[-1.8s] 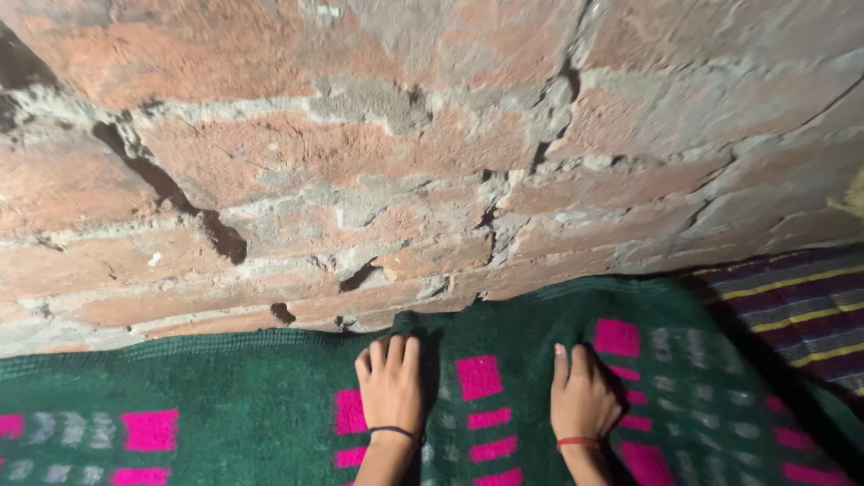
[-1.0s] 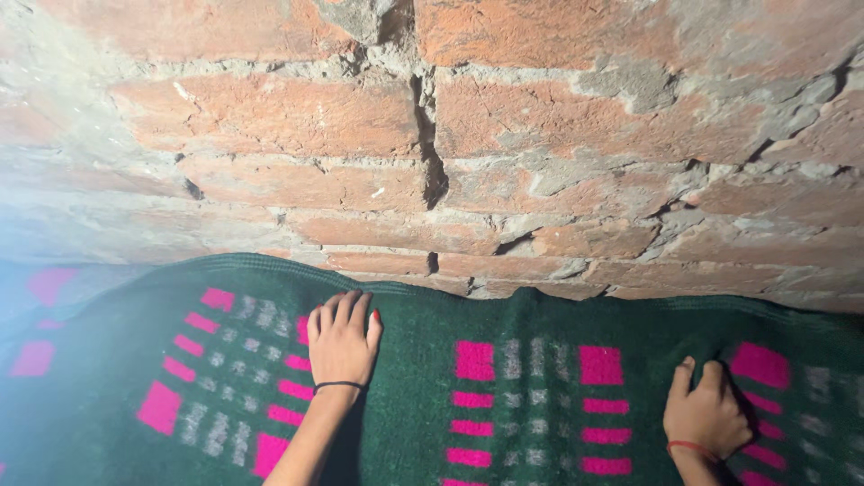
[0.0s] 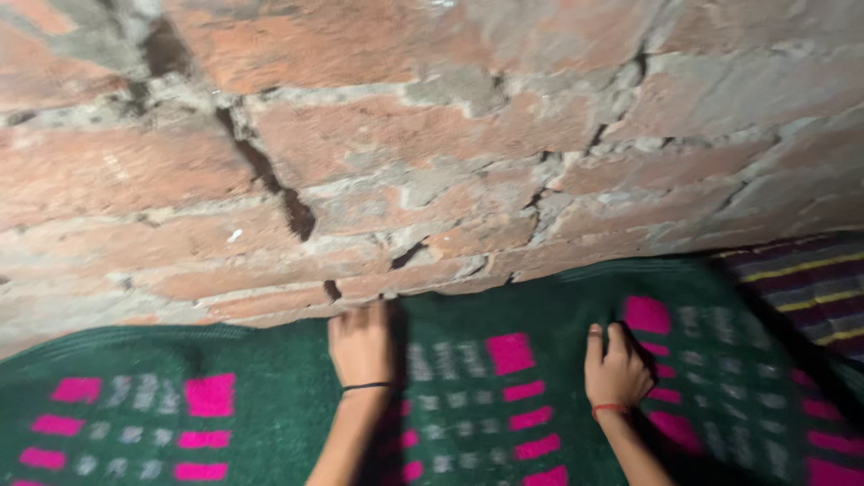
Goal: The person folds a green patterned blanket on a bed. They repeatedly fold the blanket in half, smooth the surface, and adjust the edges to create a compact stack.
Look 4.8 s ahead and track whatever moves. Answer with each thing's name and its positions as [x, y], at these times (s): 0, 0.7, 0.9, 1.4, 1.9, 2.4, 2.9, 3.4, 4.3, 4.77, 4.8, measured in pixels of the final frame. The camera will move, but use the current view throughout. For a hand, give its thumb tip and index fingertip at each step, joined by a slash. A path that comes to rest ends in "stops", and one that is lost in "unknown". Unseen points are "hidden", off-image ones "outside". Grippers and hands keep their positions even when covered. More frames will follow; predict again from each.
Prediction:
green blanket with pink checks: [445, 398] [530, 410] [541, 409] [570, 389] [566, 414] [517, 478] outside outside outside outside outside
left hand: [379, 320]/[376, 298] [582, 374]/[571, 333] [579, 372]/[570, 332] [579, 371]/[572, 333] [576, 372]/[570, 334] [567, 387]/[562, 349] outside outside outside outside outside
right hand: [593, 325]/[605, 329] [610, 312]/[605, 315] [682, 354]/[698, 331] [802, 273]/[821, 280] outside/[632, 450] outside/[635, 457] [639, 462]/[645, 428] outside outside outside outside

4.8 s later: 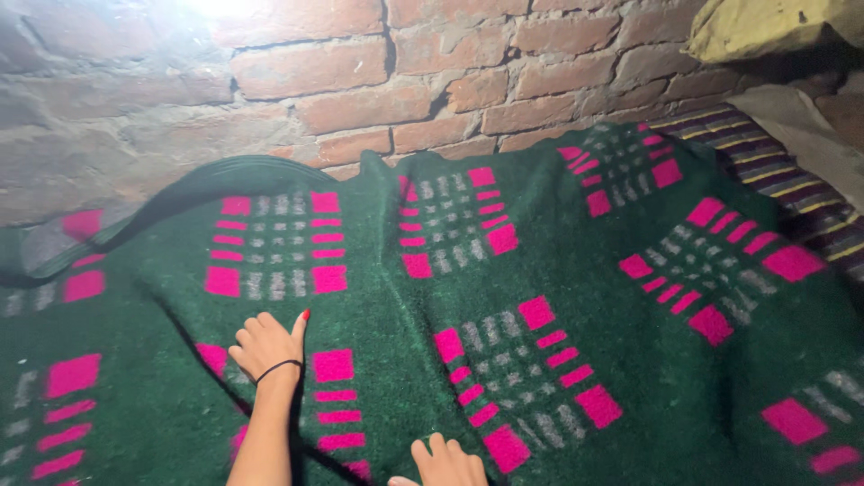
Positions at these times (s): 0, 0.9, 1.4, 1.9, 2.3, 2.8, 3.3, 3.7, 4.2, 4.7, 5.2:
green blanket with pink checks: [419, 324] [408, 333] [402, 334] [378, 341] [374, 344] [393, 333] [425, 331] [431, 343] [452, 342] [483, 343] [498, 336]
left hand: [306, 315]/[267, 325] [213, 335]/[206, 352] [224, 339]/[207, 350] [182, 349]/[165, 335] [332, 332]/[287, 343] [318, 312]/[308, 319] [398, 273]/[382, 265] [470, 361]/[461, 318] [505, 411]/[500, 365] [496, 361]/[483, 318] [507, 322]/[508, 297]
right hand: [400, 485]/[422, 447] outside outside/[403, 463] [505, 439]/[512, 397] [561, 422]/[594, 406] [571, 419]/[581, 416] [645, 350]/[657, 346] outside/[555, 441] [622, 460]/[613, 411] [655, 455]/[637, 417] [664, 357]/[680, 353]

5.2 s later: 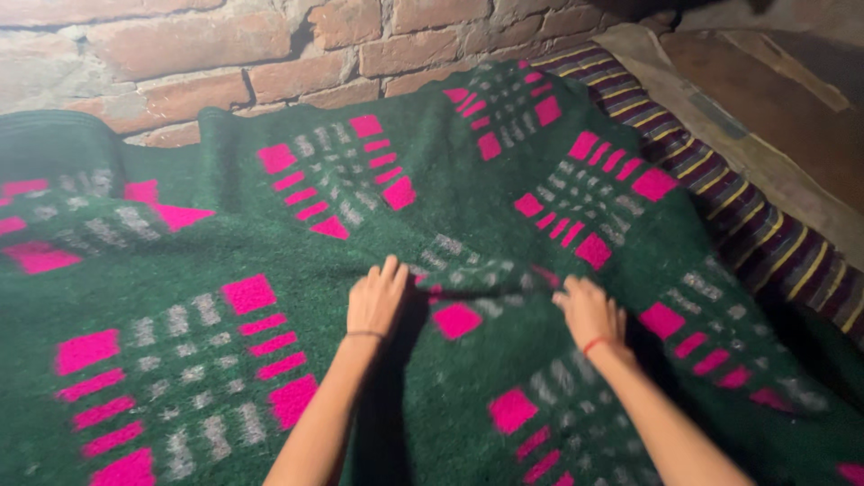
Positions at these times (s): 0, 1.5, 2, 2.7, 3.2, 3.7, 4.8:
green blanket with pink checks: [398, 304] [416, 316] [376, 295] [413, 266] [412, 264] [397, 258] [443, 234]
left hand: [405, 289]/[403, 262] [401, 316]/[408, 276] [397, 329]/[386, 296] [398, 257]/[387, 246] [395, 237]/[364, 257] [414, 159]/[404, 155] [546, 243]/[568, 213]
right hand: [554, 297]/[567, 290] [478, 366]/[491, 325] [449, 295]/[456, 269] [488, 281]/[492, 244] [485, 287]/[502, 264] [555, 181]/[561, 187] [610, 254]/[583, 231]

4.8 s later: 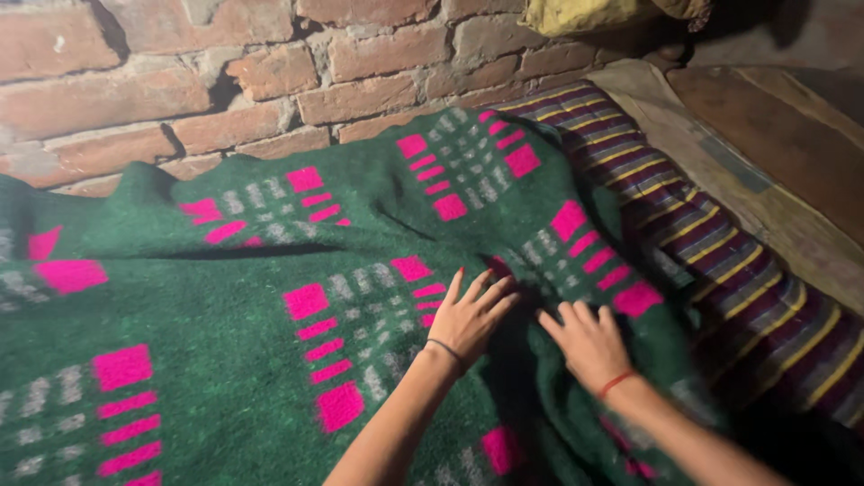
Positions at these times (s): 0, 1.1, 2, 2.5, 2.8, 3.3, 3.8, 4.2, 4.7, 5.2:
green blanket with pink checks: [358, 317] [364, 335] [313, 352] [310, 353] [310, 353] [291, 312] [263, 296] [258, 283] [288, 291] [237, 299]
left hand: [493, 322]/[518, 288] [391, 376]/[386, 336] [346, 410]/[336, 369] [333, 349]/[335, 322] [264, 274]/[281, 246] [204, 234]/[191, 216] [204, 229]/[167, 235] [180, 178]/[171, 194] [236, 198]/[222, 184] [24, 231]/outside
right hand: [573, 335]/[543, 306] [591, 396]/[598, 358] [582, 420]/[582, 392] [592, 388]/[596, 365] [601, 375]/[605, 350] [561, 313]/[557, 279] [381, 230]/[398, 198] [376, 210]/[383, 202] [418, 220]/[427, 188] [395, 276]/[390, 236]

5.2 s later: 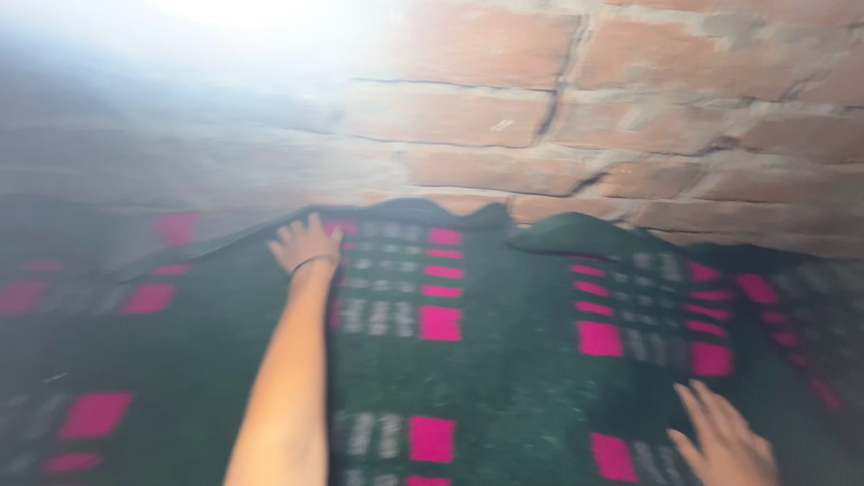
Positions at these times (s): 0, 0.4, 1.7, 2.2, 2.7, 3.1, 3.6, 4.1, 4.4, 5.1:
green blanket with pink checks: [473, 358] [426, 357] [590, 401] [610, 397] [637, 383] [649, 378] [658, 392] [655, 406] [639, 395] [629, 394]
left hand: [345, 231]/[320, 231] [282, 247]/[242, 220] [637, 398]/[639, 356] [591, 377]/[591, 333] [570, 375]/[587, 329] [599, 404]/[624, 364] [702, 427]/[702, 372] [692, 414]/[701, 370] [698, 417]/[706, 376] [692, 388]/[686, 369]
right hand: [671, 432]/[682, 382] [618, 427]/[637, 393] [598, 464]/[623, 419] outside/[698, 463] outside outside [820, 409]/[832, 359] [816, 406]/[835, 357] [811, 396]/[821, 358] [813, 380]/[806, 364]

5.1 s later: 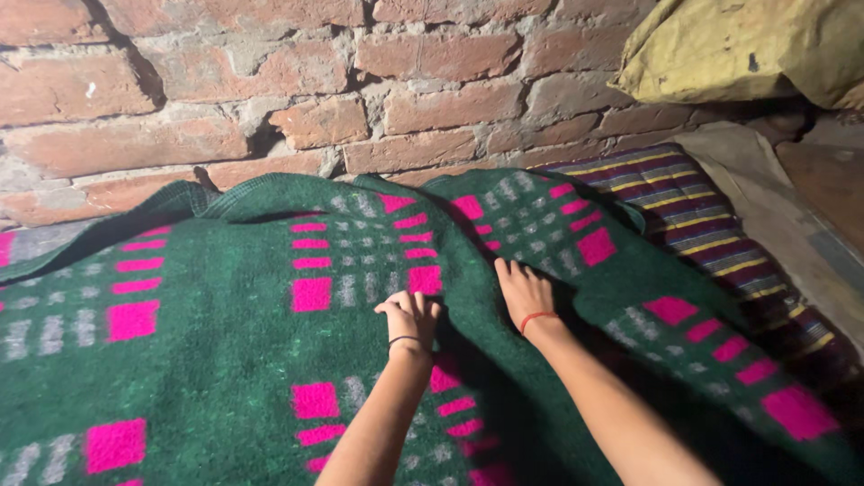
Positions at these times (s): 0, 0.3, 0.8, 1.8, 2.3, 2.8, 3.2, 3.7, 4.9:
green blanket with pink checks: [391, 344] [384, 342] [381, 335] [364, 341] [358, 342] [379, 348] [381, 341] [379, 336] [414, 327]
left hand: [425, 320]/[423, 304] [421, 302]/[412, 298] [423, 305]/[408, 308] [425, 350]/[413, 324] [441, 323]/[411, 285] [516, 341]/[501, 288] [472, 338]/[471, 335] [506, 364]/[464, 333] [532, 342]/[514, 296]
right hand: [511, 280]/[504, 268] [514, 284]/[489, 260] [554, 242]/[532, 220] [491, 411]/[478, 379] [614, 271]/[639, 242] [557, 421]/[554, 364] [643, 311]/[653, 274] [624, 356]/[622, 301] [775, 217]/[815, 222]

